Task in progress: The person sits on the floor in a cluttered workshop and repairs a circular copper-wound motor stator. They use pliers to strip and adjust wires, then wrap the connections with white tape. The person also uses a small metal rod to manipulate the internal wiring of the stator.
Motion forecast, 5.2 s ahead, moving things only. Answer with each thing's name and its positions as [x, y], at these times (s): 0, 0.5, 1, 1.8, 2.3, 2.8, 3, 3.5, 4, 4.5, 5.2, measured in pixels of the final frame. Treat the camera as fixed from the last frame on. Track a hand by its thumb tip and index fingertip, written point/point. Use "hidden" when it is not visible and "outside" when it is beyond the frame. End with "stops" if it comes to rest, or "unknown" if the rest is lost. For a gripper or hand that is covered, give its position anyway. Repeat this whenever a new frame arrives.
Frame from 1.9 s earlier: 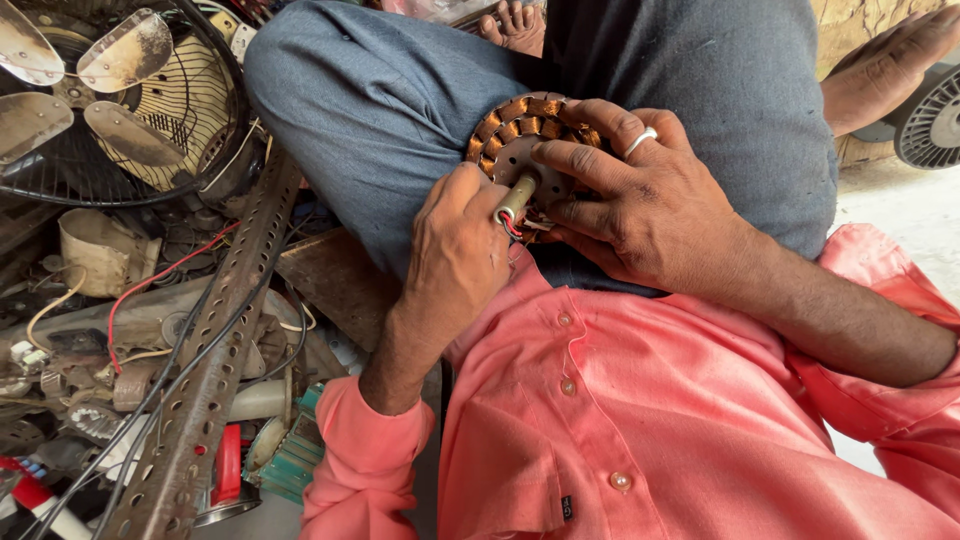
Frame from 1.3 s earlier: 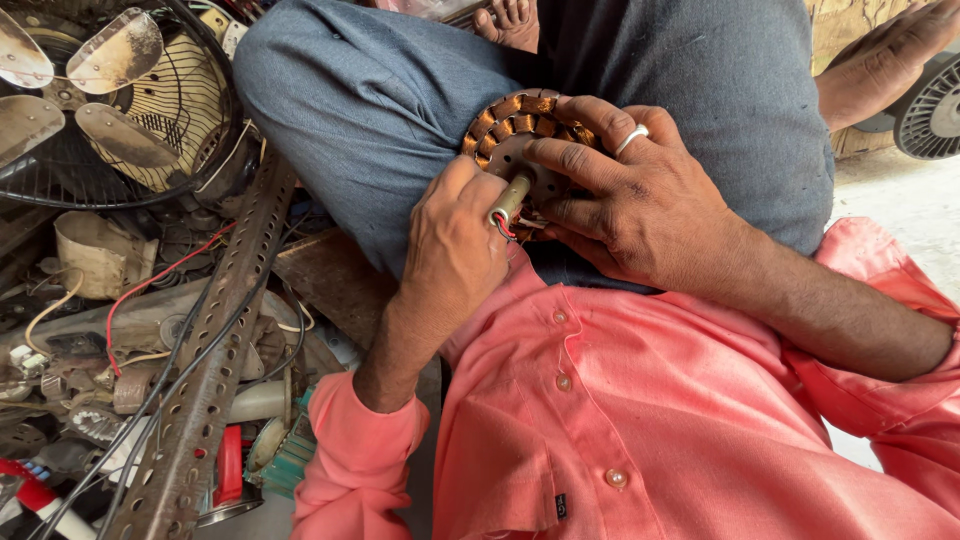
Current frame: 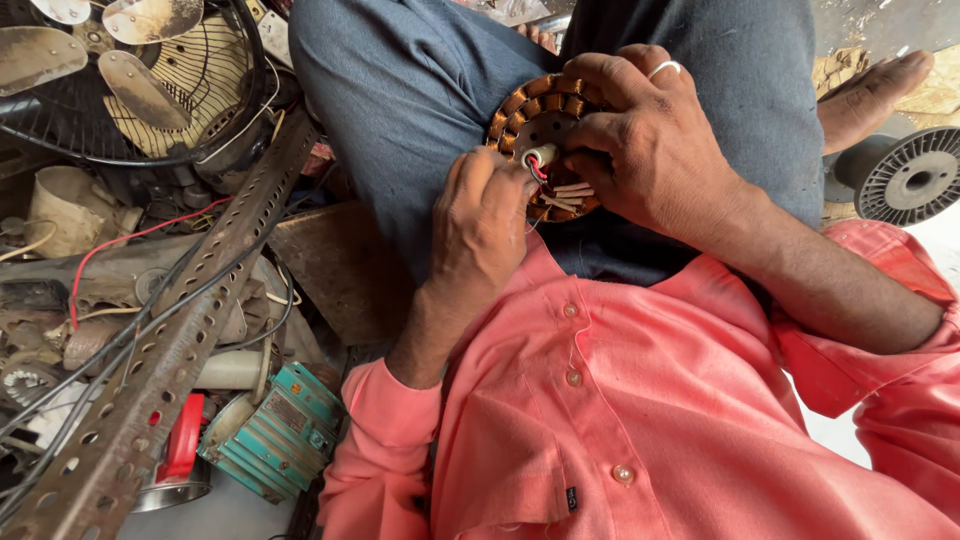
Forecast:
small metal rod: hidden hidden [536, 175] [462, 169] [417, 166] [406, 179] stops
thin white tying string: hidden hidden hidden hidden [488, 230] [524, 218] [535, 222] [471, 257] [586, 256] [578, 223] [574, 185]
left hand: [531, 182]/[526, 173] [543, 182]/[541, 163] [541, 170]/[534, 159] [528, 178]/[524, 154] [417, 183]/[404, 174] [521, 230]/[513, 223] [530, 238]/[523, 234] [587, 257]/[576, 251] [552, 212]/[557, 187] [535, 198]/[530, 193] [558, 180]/[553, 173]
right hand: [570, 172]/[557, 138] [565, 173]/[567, 138] [576, 173]/[568, 148] [579, 174]/[572, 147] [564, 166]/[568, 138] [583, 164]/[584, 139] [596, 176]/[597, 153] [580, 206]/[586, 196] [579, 213]/[585, 200] [615, 232]/[601, 202] [602, 211]/[596, 190]

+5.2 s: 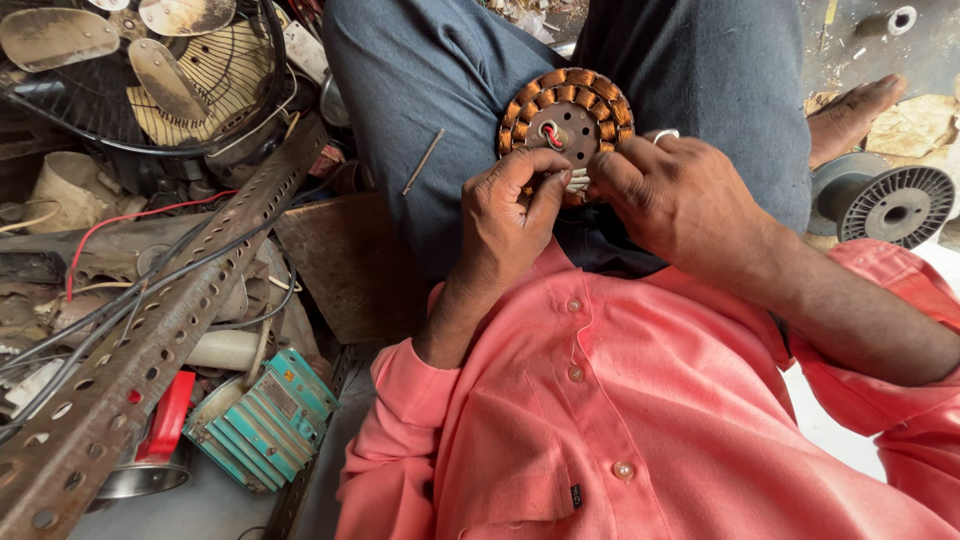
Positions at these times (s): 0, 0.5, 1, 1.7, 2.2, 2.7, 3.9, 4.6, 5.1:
copper-wound motor stator: [566, 135] [561, 134] [567, 130] [570, 153] [575, 158] [579, 138] [569, 129] [565, 133] [559, 131]
right hand: [605, 199]/[600, 178] [598, 202]/[592, 180] [583, 190]/[569, 159] [594, 209]/[587, 189] [596, 214]/[589, 195] [602, 198]/[596, 177] [596, 188]/[587, 173] [595, 182]/[588, 166] [587, 172]/[581, 167]

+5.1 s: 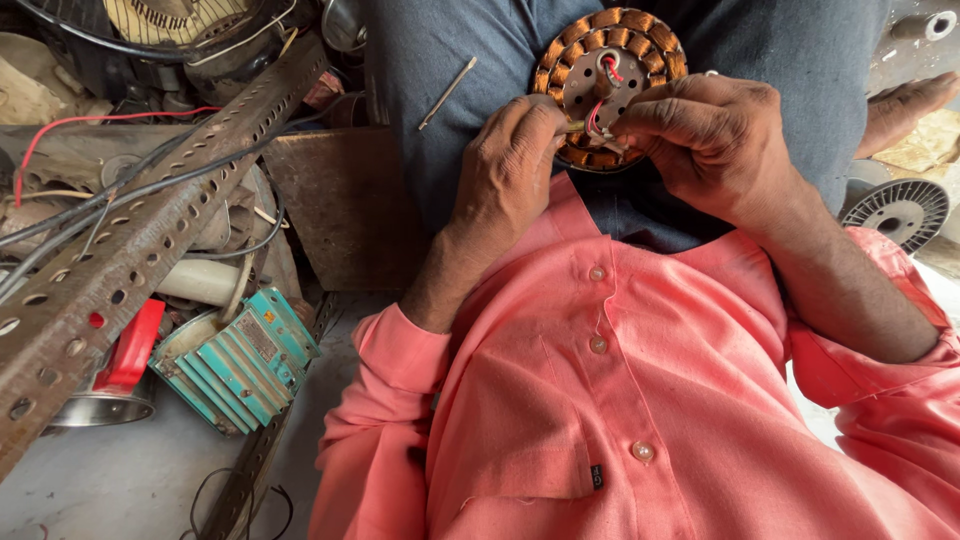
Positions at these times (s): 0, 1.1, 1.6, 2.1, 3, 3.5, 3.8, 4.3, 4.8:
small yellowish insulation piece: [571, 127] [578, 131] [582, 130] [581, 133] [579, 118] [579, 159] stops
left hand: [557, 127]/[559, 120] [568, 140]/[563, 135] [568, 139]/[563, 135] [565, 142]/[561, 141] [565, 130]/[562, 127] [565, 149]/[568, 144] [560, 154]/[567, 152] stops
right hand: [629, 138]/[626, 130] [622, 150]/[628, 119] [609, 160]/[610, 124] [616, 152]/[617, 127] [617, 146]/[623, 126] stops

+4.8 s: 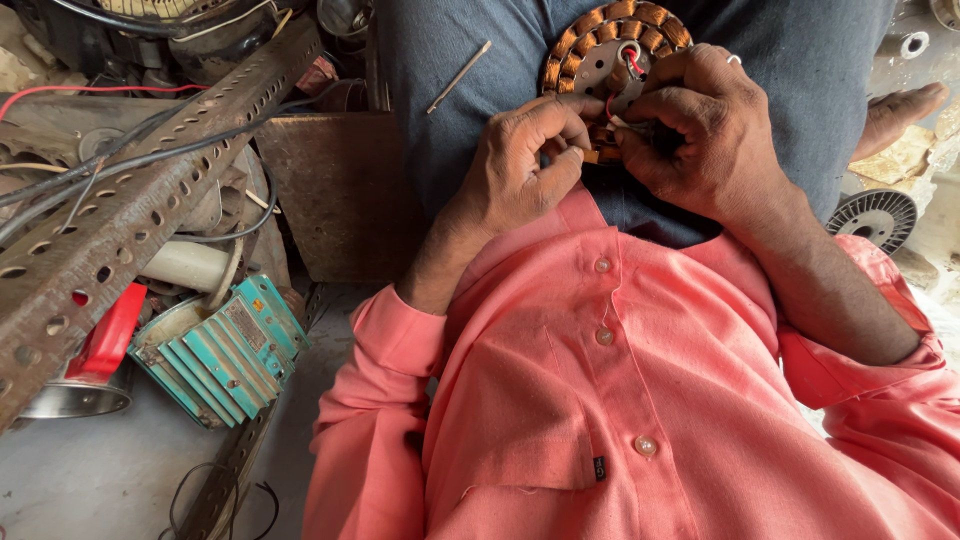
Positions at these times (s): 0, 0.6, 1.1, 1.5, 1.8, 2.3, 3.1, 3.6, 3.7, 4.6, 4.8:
small yellowish insulation piece: [590, 154] [580, 145] [561, 129] [565, 138] [578, 178] [582, 186] [596, 128] [608, 127] hidden hidden hidden
left hand: [572, 146]/[574, 148] [559, 138]/[569, 139] [539, 120]/[554, 118] [541, 134]/[554, 125] [559, 166]/[554, 171] [558, 173]/[554, 179] [576, 131]/[582, 119] [594, 153]/[598, 133] [595, 162]/[604, 135] [584, 151]/[583, 142] [587, 165]/[583, 153]
right hand: [627, 139]/[636, 119] [628, 135]/[637, 116] [619, 142]/[637, 119] [628, 137]/[641, 119] [629, 137]/[643, 118] [627, 134]/[646, 117] [629, 135]/[647, 119] [629, 135]/[646, 117] [629, 138]/[642, 117] [668, 137]/[638, 108] [687, 129]/[686, 107]

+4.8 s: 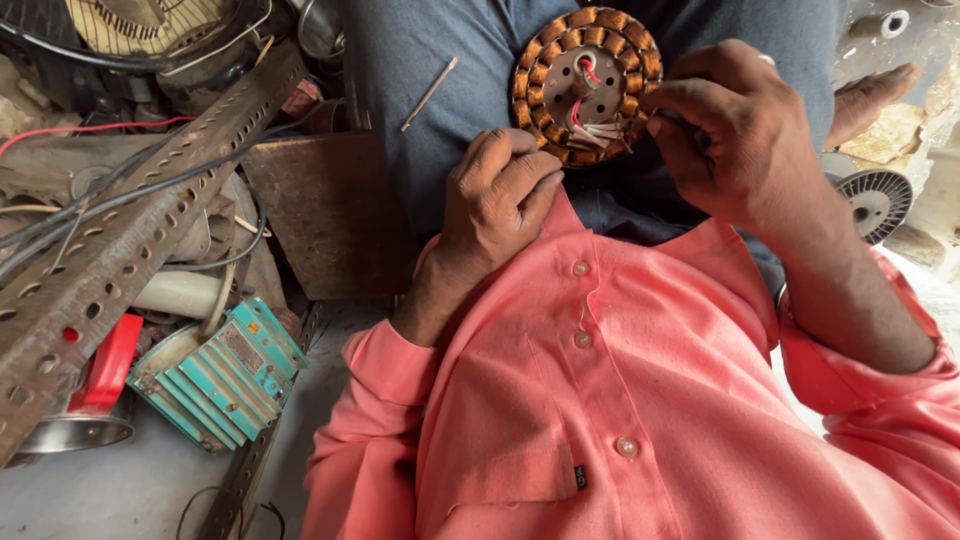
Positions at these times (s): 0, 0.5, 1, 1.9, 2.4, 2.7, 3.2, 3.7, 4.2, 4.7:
copper-wound motor stator: [586, 87] [590, 91] [605, 92] stops
thin white tying string: [595, 135] [604, 140] [602, 141] [599, 142] [607, 177] [610, 193] [601, 186] [599, 162] [605, 167] [598, 148]
left hand: [559, 169]/[553, 158] [597, 174]/[600, 148] [626, 162]/[633, 155] [576, 133]/[575, 127] [598, 151]/[598, 143] [600, 167]/[596, 161] [592, 162]/[593, 153] [590, 170]/[591, 156] [602, 169]/[599, 160] [586, 147]/[598, 126]
right hand: [654, 128]/[650, 106] [652, 147]/[656, 117] [647, 152]/[641, 125] [632, 181]/[621, 164] [630, 207]/[624, 191] [635, 183]/[633, 162] [603, 204]/[612, 180] [611, 177]/[603, 151] [615, 172]/[599, 165] [607, 175]/[606, 148]

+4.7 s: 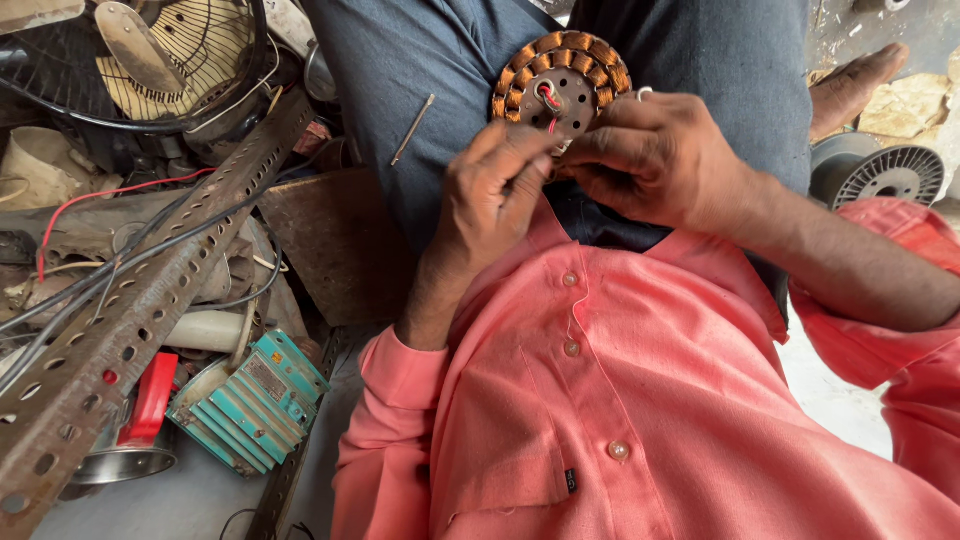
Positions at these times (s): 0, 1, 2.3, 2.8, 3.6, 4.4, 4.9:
left hand: [547, 154]/[556, 132] [551, 169]/[545, 164] [505, 190]/[502, 193] [535, 209]/[530, 204] [555, 199]/[549, 201] [564, 190]/[557, 185] [547, 132]/[545, 120]
right hand: [575, 177]/[567, 152] [595, 168]/[591, 148] [692, 91]/[682, 88] [657, 93]/[664, 86] [585, 117]/[594, 97] [582, 180]/[570, 177] [581, 156]/[581, 150]

